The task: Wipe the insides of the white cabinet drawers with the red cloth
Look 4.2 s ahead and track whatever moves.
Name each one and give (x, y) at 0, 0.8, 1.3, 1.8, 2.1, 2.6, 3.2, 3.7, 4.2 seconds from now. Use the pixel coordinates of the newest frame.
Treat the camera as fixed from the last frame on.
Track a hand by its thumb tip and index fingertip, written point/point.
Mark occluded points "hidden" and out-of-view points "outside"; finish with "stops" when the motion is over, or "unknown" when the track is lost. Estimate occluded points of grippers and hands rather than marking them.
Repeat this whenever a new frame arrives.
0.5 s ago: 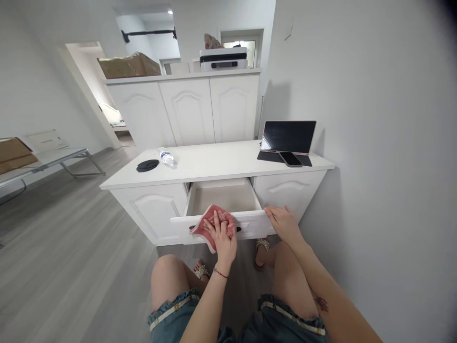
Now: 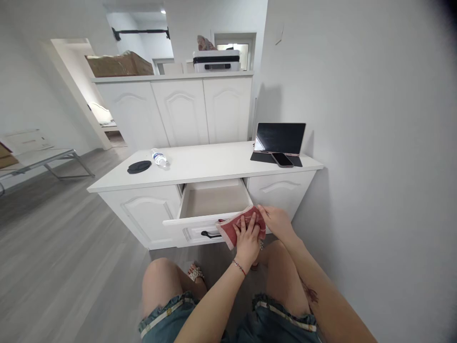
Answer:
red cloth: (242, 227) (240, 237) (206, 245) (180, 243) (175, 237) (199, 234) (236, 223) (211, 220) (172, 225)
left hand: (256, 236)/(260, 227) (245, 248)/(253, 243) (210, 253)/(216, 245) (188, 249)/(196, 239) (176, 246)/(189, 241) (205, 247)/(214, 232) (241, 237)/(254, 225) (218, 233)/(228, 219) (182, 236)/(186, 219)

